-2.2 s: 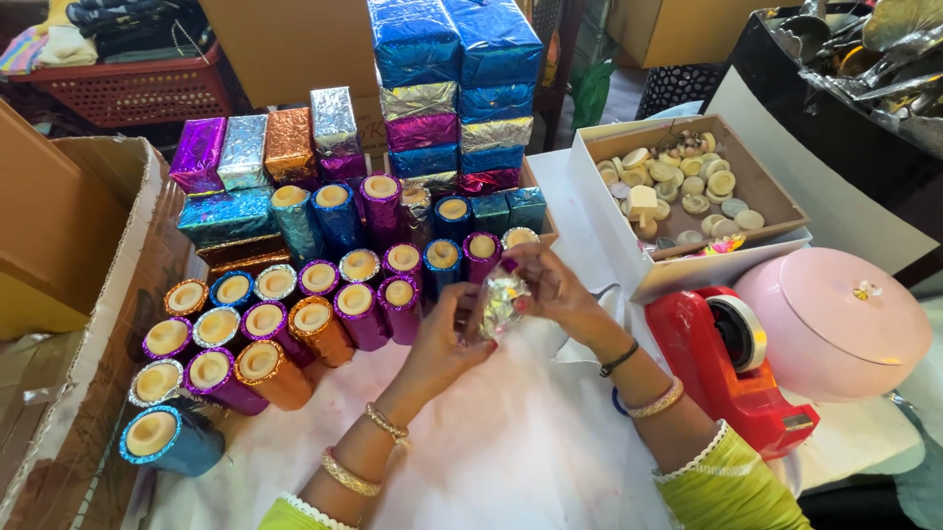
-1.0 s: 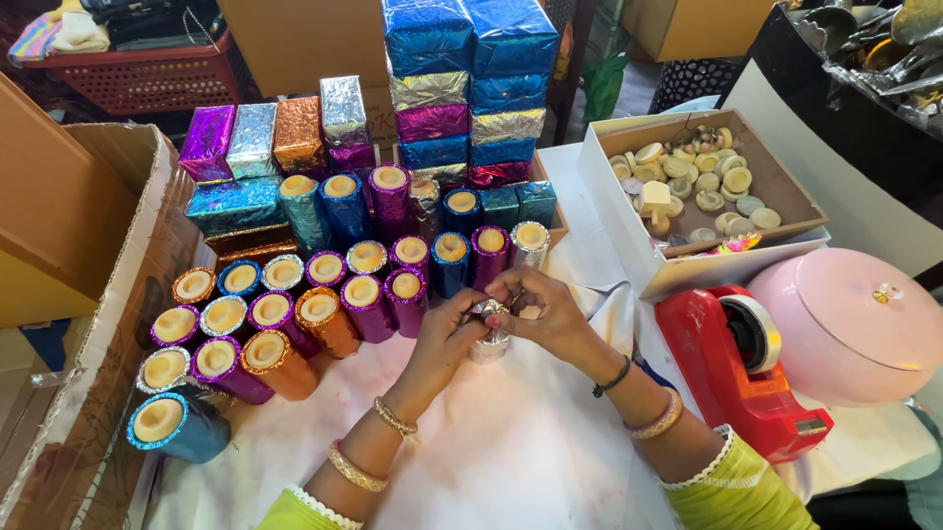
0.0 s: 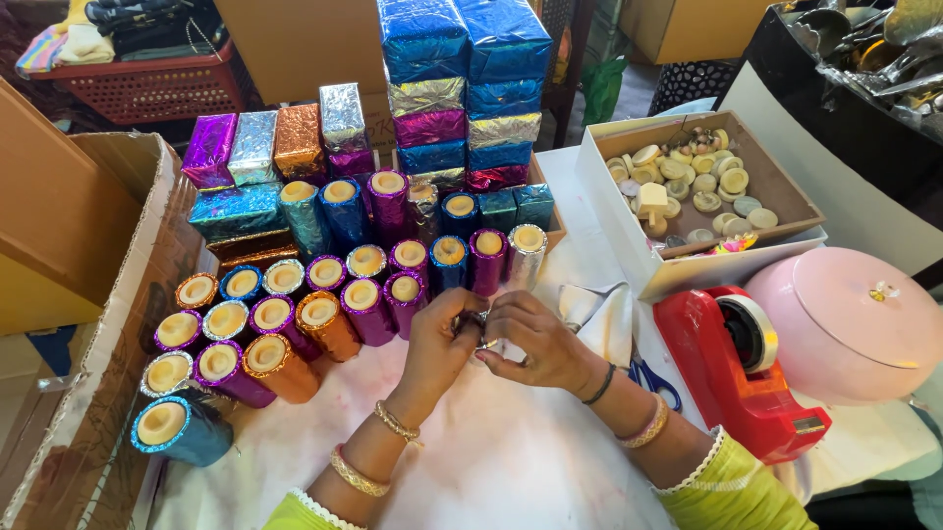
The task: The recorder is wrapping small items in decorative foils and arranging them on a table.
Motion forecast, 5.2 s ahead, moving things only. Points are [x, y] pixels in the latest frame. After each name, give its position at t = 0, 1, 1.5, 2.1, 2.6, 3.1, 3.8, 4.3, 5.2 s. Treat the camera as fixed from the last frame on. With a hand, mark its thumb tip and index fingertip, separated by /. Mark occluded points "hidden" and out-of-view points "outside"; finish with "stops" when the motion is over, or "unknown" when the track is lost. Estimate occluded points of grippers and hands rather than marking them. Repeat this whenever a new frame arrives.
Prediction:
silver foil-wrapped cylinder: [480, 333] [492, 336] [494, 331] [497, 327] [502, 320] [499, 319] [496, 327] stops
left hand: [472, 326]/[483, 309] [481, 332]/[487, 325] [481, 335]/[490, 319] [487, 335]/[474, 300] [499, 328]/[486, 314] [501, 350]/[497, 326] [497, 343]/[491, 327] [493, 333]/[489, 309] [488, 338]/[487, 321]
right hand: [484, 354]/[491, 335] [490, 343]/[502, 319] [499, 331]/[487, 295] [504, 323]/[502, 299] [512, 314]/[512, 295] [514, 316]/[507, 292] [512, 306]/[511, 301] [497, 325]/[506, 311] [495, 318]/[502, 311]

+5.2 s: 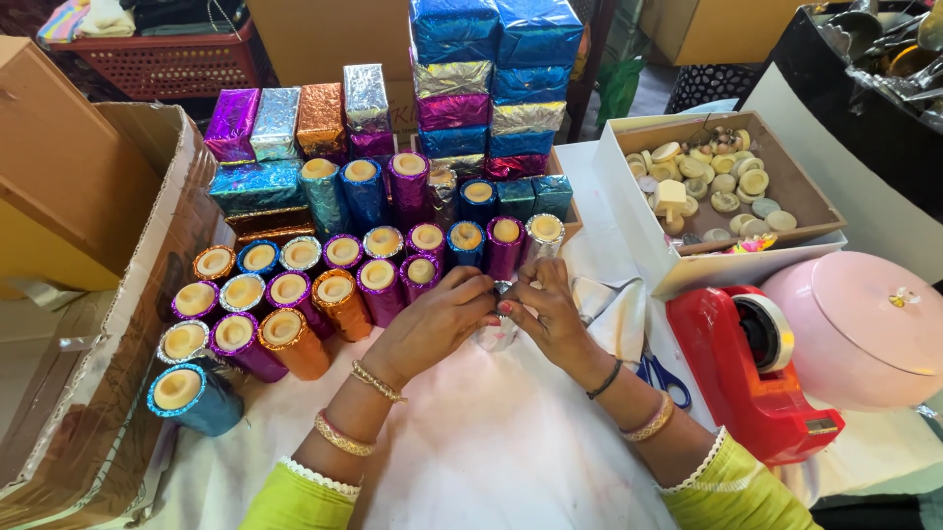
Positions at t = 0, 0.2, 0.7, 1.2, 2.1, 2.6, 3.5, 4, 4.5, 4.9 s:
cream round disc: hidden hidden hidden hidden hidden hidden hidden [651, 153] [695, 162] [702, 172]
right hand: [501, 307]/[509, 301] [503, 302]/[511, 299] [544, 281]/[524, 284] [515, 300]/[510, 292] [537, 281]/[538, 267] [629, 207]/[637, 197] [662, 158]/[670, 155] [660, 152]/[672, 133] [686, 172]/[707, 166] [682, 180]/[719, 152]

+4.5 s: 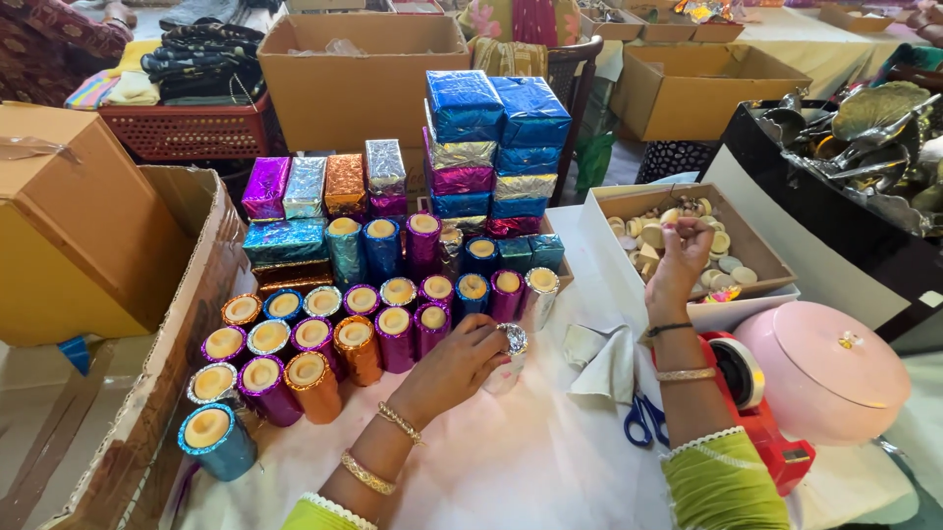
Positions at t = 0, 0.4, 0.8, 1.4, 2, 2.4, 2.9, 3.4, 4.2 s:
cream round lid: hidden hidden hidden hidden [615, 241] [514, 323] [515, 329] [508, 339] [513, 338]
left hand: [507, 362]/[509, 342] [506, 360]/[506, 344] [509, 362]/[509, 344] [509, 361]/[509, 345] [509, 361]/[506, 343] [507, 361]/[501, 318] [510, 362]/[498, 324] [510, 359]/[497, 323] [510, 361]/[502, 337]
right hand: [666, 226]/[684, 221] [663, 233]/[693, 210] [638, 240]/[640, 227] [610, 262]/[634, 258] [612, 235]/[623, 230] [524, 335]/[524, 319] [524, 345]/[518, 324] [523, 347]/[512, 335] [526, 362]/[510, 333]

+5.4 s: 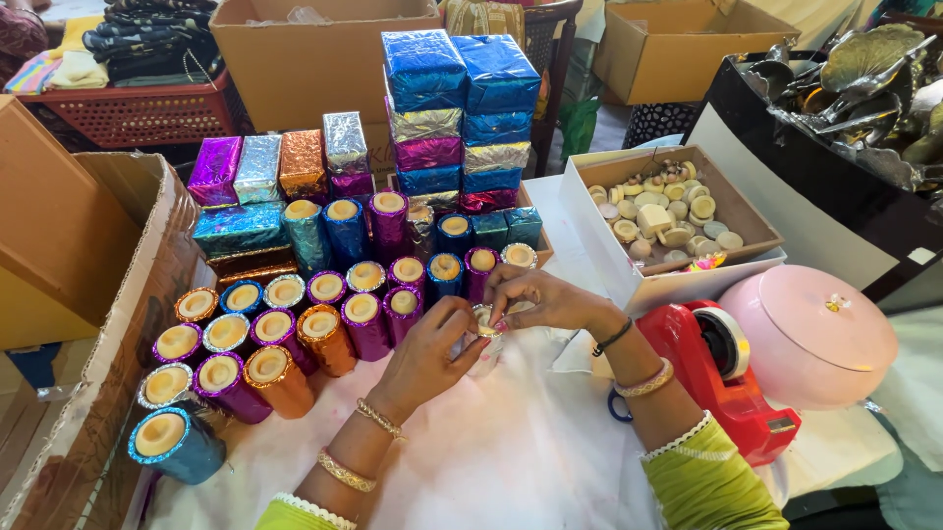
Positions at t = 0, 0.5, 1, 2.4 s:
silver foil-wrapped cylinder: [485, 340] [483, 338] [479, 334] [366, 391]
cream round lid: [488, 321] [484, 320] [481, 319] [364, 384]
left hand: [487, 344]/[472, 326] [491, 347]/[472, 304] [497, 357]/[475, 296] [384, 422]/[382, 362]
right hand: [508, 331]/[496, 324] [511, 288]/[508, 296] [534, 349]/[510, 329] [497, 355]/[476, 345]

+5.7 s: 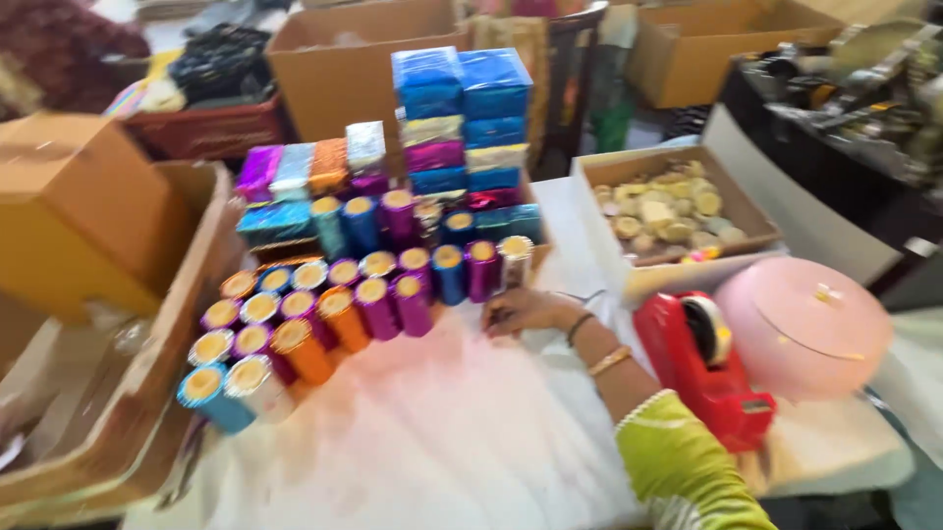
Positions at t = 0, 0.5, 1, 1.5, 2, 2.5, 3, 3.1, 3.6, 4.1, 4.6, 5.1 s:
cream hollow cylinder cup: hidden hidden hidden outside [292, 477] [454, 362] [437, 355] [446, 354] [463, 384] [462, 399] [433, 334] [476, 369]
white wiping cloth: [578, 315] [578, 315] hidden hidden hidden [525, 324] [448, 282] [455, 288] [457, 311] [462, 313] [447, 299] [460, 313]
right hand: [492, 334]/[487, 328] [474, 340]/[469, 339] [492, 333]/[487, 325] [497, 283]/[497, 280] [514, 331]/[513, 323] [529, 307]/[538, 300] [445, 354]/[449, 330] [451, 348]/[457, 325] [464, 342]/[468, 339] [475, 344]/[473, 346] [442, 349]/[440, 304] [480, 351]/[475, 325]

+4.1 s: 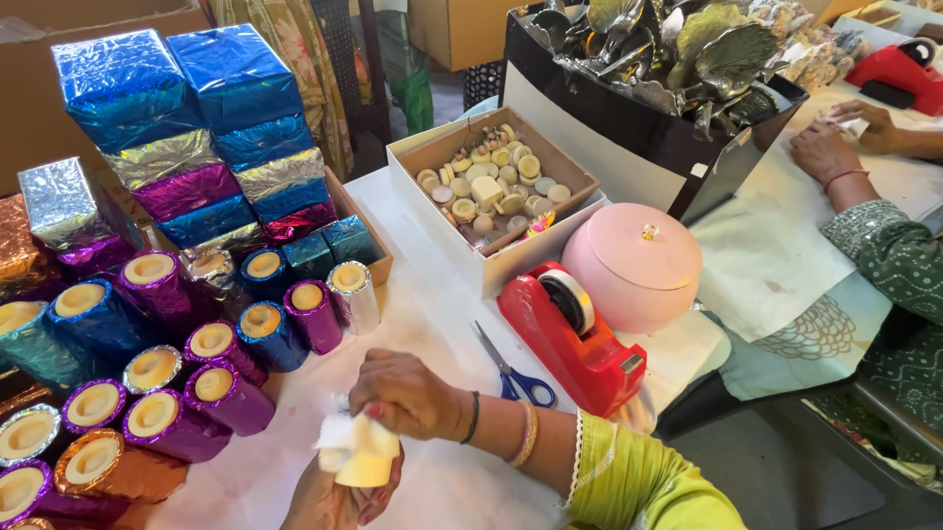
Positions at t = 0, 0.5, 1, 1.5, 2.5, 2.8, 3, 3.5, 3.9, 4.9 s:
cream hollow cylinder cup: [365, 458] [304, 405] [374, 430] [349, 410] [380, 413] [341, 400] [342, 394] [338, 392] stops
white wiping cloth: [348, 433] [326, 411] [336, 372] [347, 409] [367, 343] [417, 290] [413, 279] [392, 335] [399, 322] [399, 322]
left hand: [336, 432]/[388, 434] [314, 417]/[284, 373] [370, 443]/[370, 398] [368, 429]/[313, 366] [401, 436]/[371, 399] [372, 416]/[334, 375] [370, 411]/[332, 370] [361, 414]/[319, 361] [350, 414]/[313, 358] [349, 415]/[313, 360]
right hand: [366, 411]/[363, 410] [324, 432]/[302, 377] [368, 392]/[352, 363] [347, 405]/[328, 378] [389, 360]/[370, 362] [418, 286]/[444, 291] [423, 307]/[415, 277] [402, 344]/[392, 318] [361, 390]/[352, 364] [368, 397]/[369, 379]

